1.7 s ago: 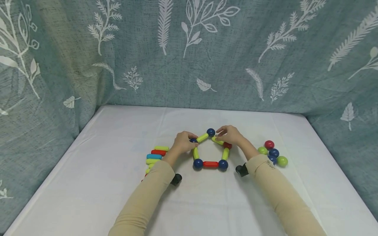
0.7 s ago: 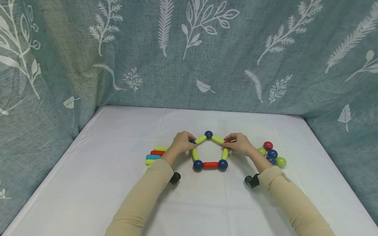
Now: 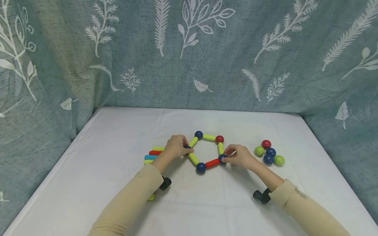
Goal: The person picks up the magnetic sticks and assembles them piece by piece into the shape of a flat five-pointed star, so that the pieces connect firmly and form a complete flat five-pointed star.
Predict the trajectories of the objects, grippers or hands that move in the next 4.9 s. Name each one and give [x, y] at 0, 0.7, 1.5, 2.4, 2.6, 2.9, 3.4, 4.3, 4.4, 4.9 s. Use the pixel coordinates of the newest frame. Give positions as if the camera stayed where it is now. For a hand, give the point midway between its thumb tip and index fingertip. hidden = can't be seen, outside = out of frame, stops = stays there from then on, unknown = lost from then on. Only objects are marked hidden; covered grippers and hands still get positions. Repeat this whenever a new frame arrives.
lime green magnetic stick: [159, 149] [159, 149] [179, 132] [203, 131] [204, 134] [204, 134] [203, 133] [201, 133] [201, 133] [197, 137]
left hand: [183, 148] [153, 143] [169, 132] [193, 134] [194, 135] [192, 135] [192, 136] [189, 135] [190, 134] [187, 143]

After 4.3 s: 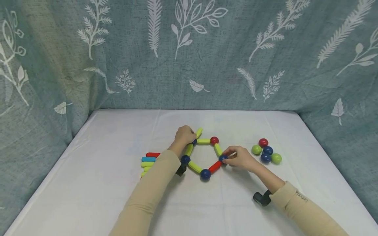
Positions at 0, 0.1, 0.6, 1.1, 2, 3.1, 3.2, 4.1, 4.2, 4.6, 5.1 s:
lime green magnetic stick: [198, 133] [198, 133] [194, 137] [189, 142] [181, 150] [181, 150] [181, 150] [181, 145] [181, 145] [180, 142] [193, 137]
red magnetic stick: [153, 155] [153, 155] [153, 155] [153, 155] [154, 155] [186, 140] [186, 140] [185, 140] [185, 140] [188, 137] [203, 136]
left hand: [186, 135] [187, 134] [184, 144] [181, 157] [145, 151] [175, 139] [176, 139] [182, 156] [182, 156] [180, 153] [183, 144]
right hand: [215, 157] [214, 157] [215, 154] [210, 140] [219, 158] [219, 158] [219, 158] [214, 145] [212, 142] [211, 142] [216, 159]

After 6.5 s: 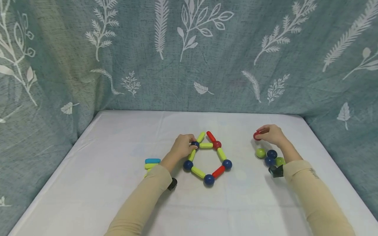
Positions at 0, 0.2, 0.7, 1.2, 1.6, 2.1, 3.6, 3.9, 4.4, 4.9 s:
red magnetic stick: [211, 137] [211, 137] [211, 137] [211, 137] [211, 137] [211, 137] [190, 144] stops
red magnetic ball: [258, 136] [240, 132] [211, 129] [210, 134] [209, 135] [209, 135] [179, 145] stops
light blue magnetic stick: [153, 161] [153, 161] [153, 161] [153, 161] [153, 161] [153, 161] [153, 161] [153, 161] [155, 161] [162, 146]
left hand: [190, 144] [192, 147] [193, 148] [193, 148] [193, 148] [192, 148] [184, 161] [183, 161] [147, 158] [152, 147]
right hand: [247, 133] [231, 129] [203, 128] [202, 133] [206, 135] [221, 167] [216, 144] [219, 152] [222, 163] [222, 163]

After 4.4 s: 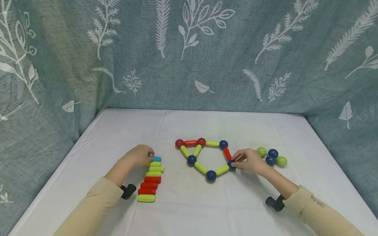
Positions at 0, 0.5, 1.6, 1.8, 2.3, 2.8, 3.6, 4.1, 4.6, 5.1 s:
lime green magnetic stick: [185, 151] [185, 151] [185, 151] [185, 151] [185, 151] [183, 158] [197, 176] stops
red magnetic stick: [190, 143] [190, 143] [190, 143] [190, 143] [190, 143] [187, 148] [189, 166] stops
red magnetic ball: [180, 144] [180, 144] [180, 144] [180, 144] [178, 145] [175, 151] [184, 179] stops
light blue magnetic stick: [155, 159] [162, 144] [205, 133] [206, 134] [206, 134] [200, 135] [185, 148] stops
lime green magnetic stick: [154, 164] [154, 164] [154, 164] [154, 164] [154, 164] [154, 164] [154, 164] [154, 164] [154, 164] [161, 150]
left hand: [148, 156] [153, 145] [194, 134] [195, 134] [181, 139] [173, 149] [180, 175] [175, 170] [144, 163] [153, 150]

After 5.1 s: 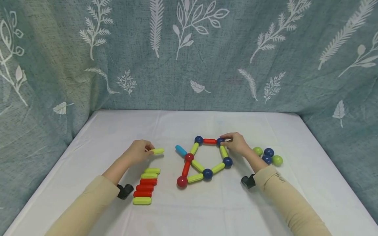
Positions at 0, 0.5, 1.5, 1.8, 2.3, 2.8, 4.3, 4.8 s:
magnetic stick-and-ball pentagon frame: [209, 155] [209, 155] [209, 155] [209, 155] [208, 158] [209, 163] stops
lime green magnetic stick: [196, 178] [196, 178] [196, 178] [196, 178] [182, 165] [181, 159] stops
red magnetic stick: [186, 169] [186, 169] [186, 169] [187, 169] [181, 155] [186, 149] stops
red magnetic ball: [182, 182] [182, 182] [182, 182] [183, 183] [172, 160] [174, 150] stops
light blue magnetic stick: [181, 151] [181, 151] [181, 151] [181, 151] [190, 139] [200, 139] stops
lime green magnetic stick: [157, 151] [186, 140] [188, 141] [188, 141] [202, 136] [213, 140] stops
lime green magnetic ball: [278, 161] [278, 161] [278, 161] [278, 161] [278, 161] [278, 161] [277, 160] [274, 147]
left hand: [148, 151] [177, 139] [179, 158] [179, 178] [168, 160] [170, 150] stops
right hand: [212, 140] [212, 139] [212, 140] [212, 139] [219, 152] [221, 166] [267, 158] [262, 143]

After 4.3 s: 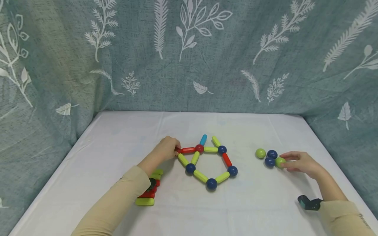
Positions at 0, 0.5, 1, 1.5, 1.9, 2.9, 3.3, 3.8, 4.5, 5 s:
magnetic stick-and-ball pentagon frame: [211, 165] [211, 164] [212, 165] [212, 165] [212, 165] [211, 164] [214, 164] [212, 160] [210, 155] [210, 156]
lime green magnetic stick: [183, 160] [183, 160] [183, 160] [183, 160] [183, 160] [183, 160] [186, 168] [196, 182] [197, 178] [197, 178]
red magnetic stick: [188, 151] [188, 151] [188, 151] [188, 151] [188, 151] [188, 150] [186, 157] [188, 171] stops
red magnetic ball: [177, 151] [177, 151] [177, 151] [178, 151] [178, 151] [177, 151] [176, 162] [183, 184] stops
light blue magnetic stick: [203, 140] [203, 140] [203, 140] [203, 140] [203, 140] [205, 141] [200, 142] [187, 151] stops
lime green magnetic stick: [216, 142] [216, 142] [216, 142] [216, 142] [216, 142] [216, 141] [209, 140] [193, 144] [189, 142] [189, 142]
lime green magnetic ball: [281, 163] [278, 148] [224, 130] [209, 132] [211, 133] [211, 134] [202, 134] [182, 143] [179, 142] [179, 142]
left hand: [173, 151] [173, 150] [173, 150] [173, 150] [173, 150] [173, 150] [173, 161] [178, 182] [161, 169] [147, 170]
right hand: [270, 160] [265, 145] [216, 129] [201, 131] [203, 132] [225, 167] [226, 159] [218, 144] [214, 139] [214, 140]

